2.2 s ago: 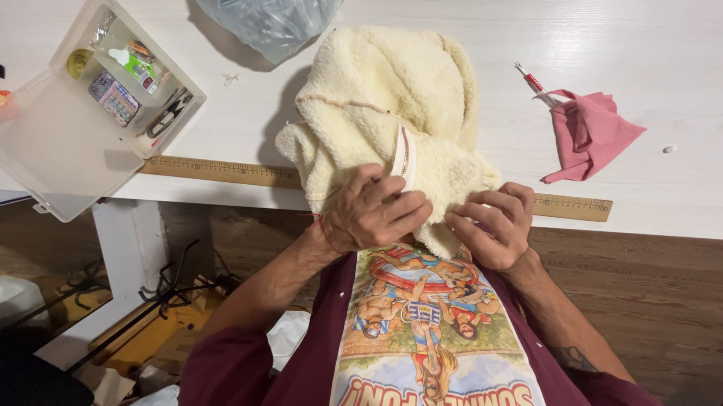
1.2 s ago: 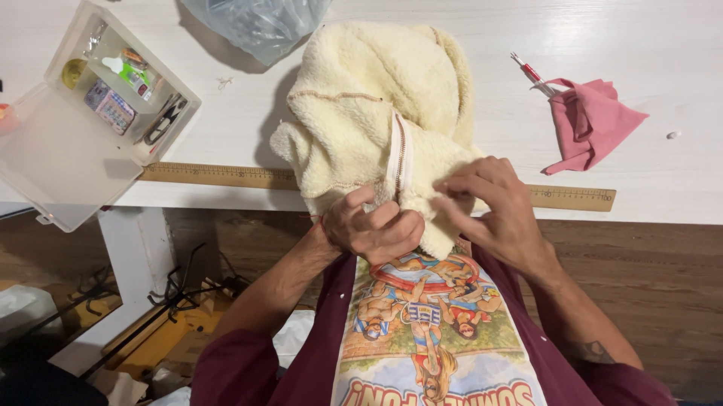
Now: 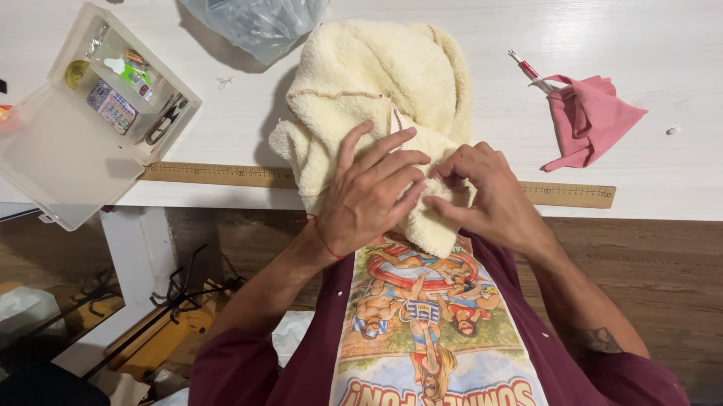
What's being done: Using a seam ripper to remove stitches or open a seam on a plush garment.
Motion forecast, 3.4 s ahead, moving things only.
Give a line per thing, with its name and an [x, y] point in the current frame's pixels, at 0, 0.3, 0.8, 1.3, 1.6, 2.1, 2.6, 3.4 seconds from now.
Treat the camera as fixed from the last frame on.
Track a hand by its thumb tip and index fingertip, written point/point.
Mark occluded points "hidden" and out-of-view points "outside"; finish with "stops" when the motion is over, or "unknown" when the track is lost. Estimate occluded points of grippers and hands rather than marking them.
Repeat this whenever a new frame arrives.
left hand: [421, 189]/[413, 184] [421, 184]/[412, 176] [432, 213]/[420, 172] [415, 203]/[413, 192] [426, 204]/[417, 177] [434, 200]/[419, 184] [426, 199]/[432, 155] [382, 218]/[385, 201]
right hand: [427, 201]/[436, 183] [433, 204]/[437, 176] [443, 191]/[446, 174] [447, 196]/[451, 178] [446, 194]/[448, 176] [440, 200]/[443, 174] [440, 195]/[442, 176] [445, 170]/[447, 166]

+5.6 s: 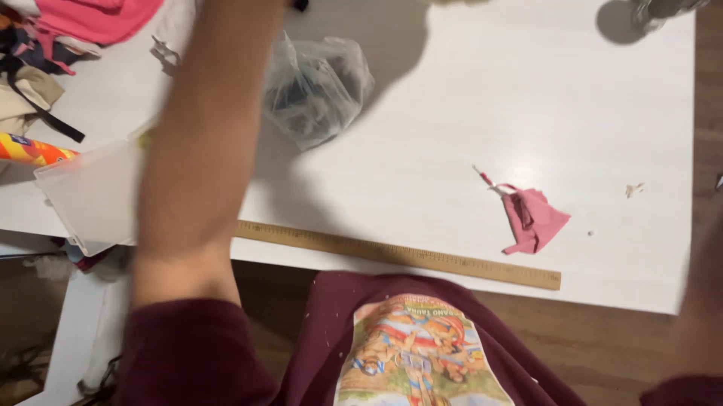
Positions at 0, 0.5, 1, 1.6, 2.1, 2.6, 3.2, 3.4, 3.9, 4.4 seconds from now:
cream plush garment: hidden [425, 97] [439, 104] [439, 107] [443, 109] [441, 112] [438, 110] [437, 110] [434, 110] [432, 112]
left hand: [364, 52]/outside [363, 190]/[365, 171] [399, 214]/[404, 175] [426, 224]/[442, 199] [443, 175]/[442, 161] [454, 178]/[443, 169] [452, 177]/[446, 170] [451, 175]/[451, 163] [448, 175]/[447, 166] [446, 177]/[444, 166]

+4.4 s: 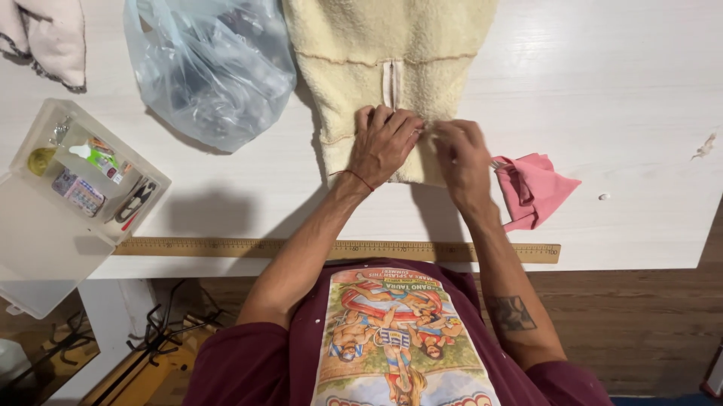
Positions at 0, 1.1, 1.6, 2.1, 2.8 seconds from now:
cream plush garment: [390, 52] [392, 55] [395, 46] [393, 23] [395, 29]
right hand: [437, 141]/[438, 128] [429, 138]/[436, 128] [430, 139]/[438, 130] [426, 140]/[434, 130] [496, 144]/[505, 130]

